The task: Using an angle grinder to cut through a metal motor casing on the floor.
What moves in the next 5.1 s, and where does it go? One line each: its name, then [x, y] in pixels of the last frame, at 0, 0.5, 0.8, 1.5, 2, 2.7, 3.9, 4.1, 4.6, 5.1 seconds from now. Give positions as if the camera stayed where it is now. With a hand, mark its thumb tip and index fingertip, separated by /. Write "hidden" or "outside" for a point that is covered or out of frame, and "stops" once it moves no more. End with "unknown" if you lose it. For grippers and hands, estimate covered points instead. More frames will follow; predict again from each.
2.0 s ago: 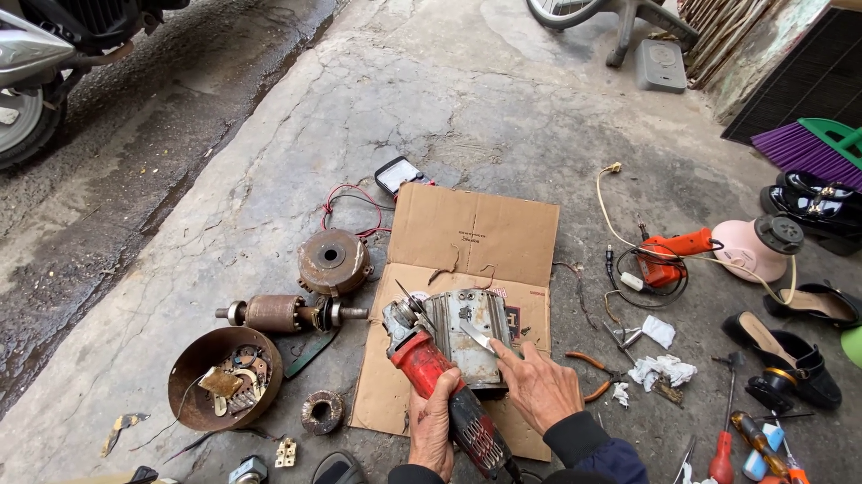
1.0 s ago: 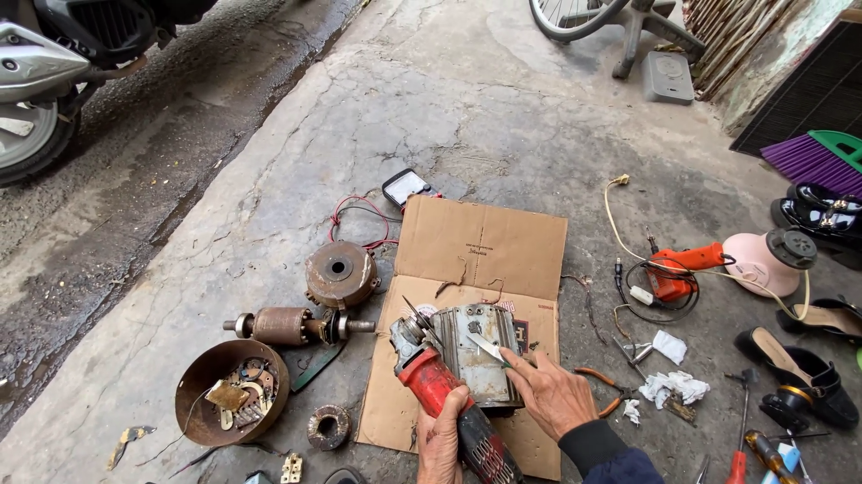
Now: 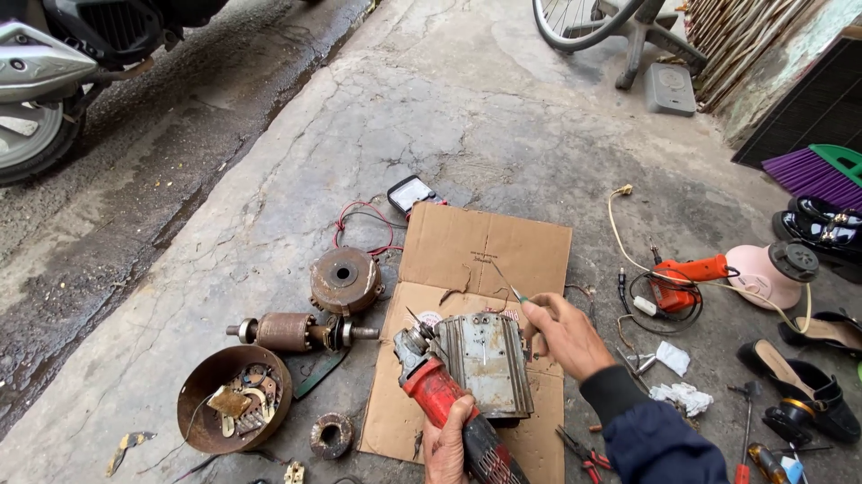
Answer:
green-handled knife: [519, 294] [536, 315] [615, 454] [536, 373] [508, 391] [507, 372] [507, 379] [504, 388] [504, 383] [511, 375]
right hand: [524, 307]/[524, 309] [541, 298]/[529, 308] [607, 448]/[613, 449] [538, 386]/[532, 371] [515, 406]/[512, 380] [519, 399]/[516, 368] [518, 406]/[514, 375] [517, 413]/[512, 380] [517, 411]/[512, 378] [523, 403]/[520, 369]

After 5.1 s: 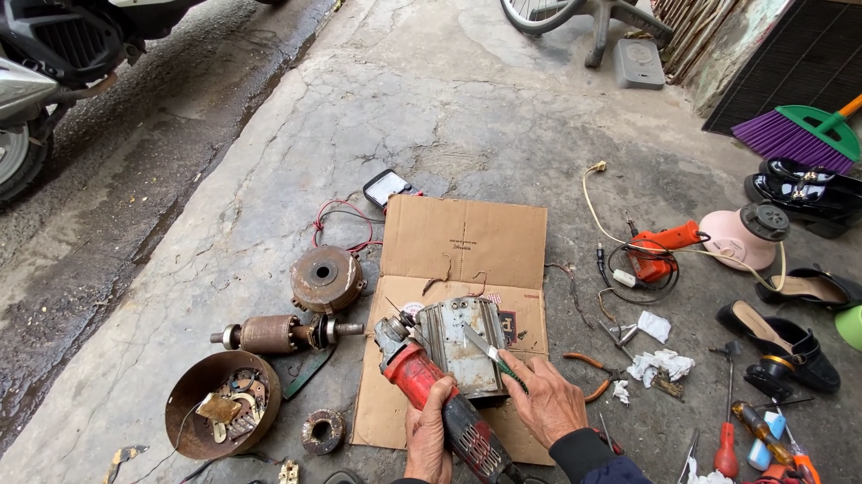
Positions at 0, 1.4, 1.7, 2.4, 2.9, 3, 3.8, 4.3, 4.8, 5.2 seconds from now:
red and black angle grinder: [431, 390] [432, 391] [426, 404] [401, 393] [409, 395] [408, 396] [418, 423] [431, 416] stops
green-handled knife: [494, 355] [615, 446] [635, 466] [694, 475] outside outside outside hidden hidden hidden
left hand: [446, 375]/[439, 380] [447, 378]/[440, 381] [445, 395]/[441, 388] [428, 408]/[429, 403] [432, 409]/[439, 408] [432, 410]/[438, 409] [443, 424]/[442, 416] [450, 406]/[445, 399] [457, 406]/[454, 404] [452, 406]/[450, 406]
right hand: [508, 381]/[503, 348] [606, 447]/[623, 429] outside/[637, 465] [700, 473]/outside outside outside outside unknown

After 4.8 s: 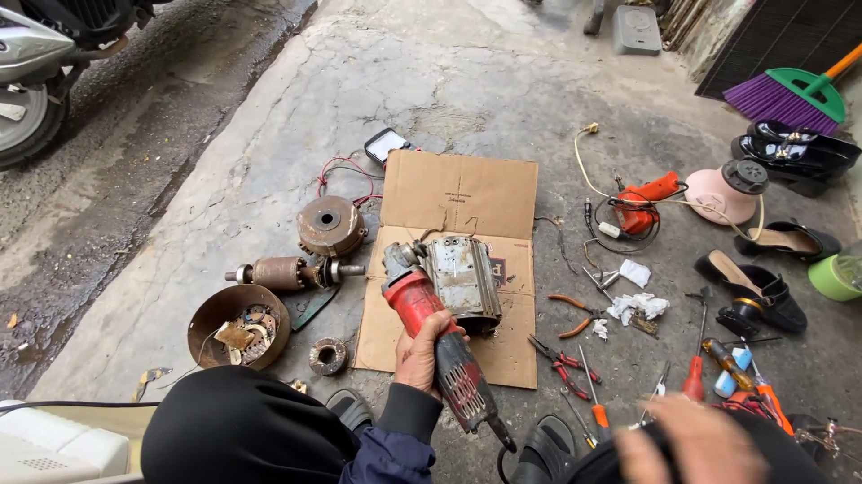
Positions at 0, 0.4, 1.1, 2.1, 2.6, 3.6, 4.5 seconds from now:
red and black angle grinder: [430, 324] [426, 326] [428, 329] [436, 292] stops
left hand: [448, 314]/[446, 316] [444, 313]/[442, 317] [447, 322]/[437, 325] [445, 282]/[444, 288] [453, 288]/[445, 292] stops
right hand: [626, 435]/[640, 397] [477, 412]/[471, 386] [435, 410]/[459, 367] [415, 330]/[433, 331] [419, 331]/[435, 333] [420, 342]/[433, 335] [421, 343]/[432, 335]

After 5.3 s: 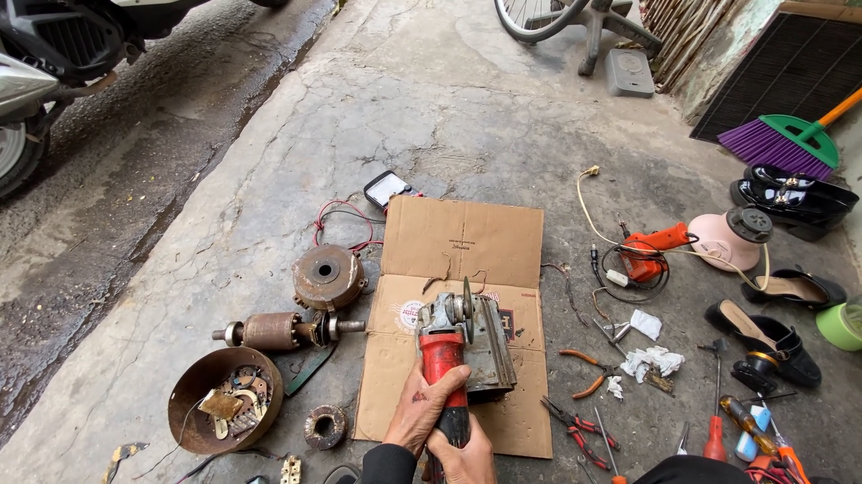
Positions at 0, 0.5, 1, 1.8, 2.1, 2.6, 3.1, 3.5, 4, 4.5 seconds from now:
right hand: [428, 428]/[435, 421] [426, 430]/[434, 421] [425, 432]/[435, 424] [428, 434]/[437, 419] [427, 435]/[437, 420] [426, 434]/[438, 417] [426, 433]/[438, 417] [422, 435]/[436, 422] [425, 409]/[436, 403] [423, 431]/[437, 417]

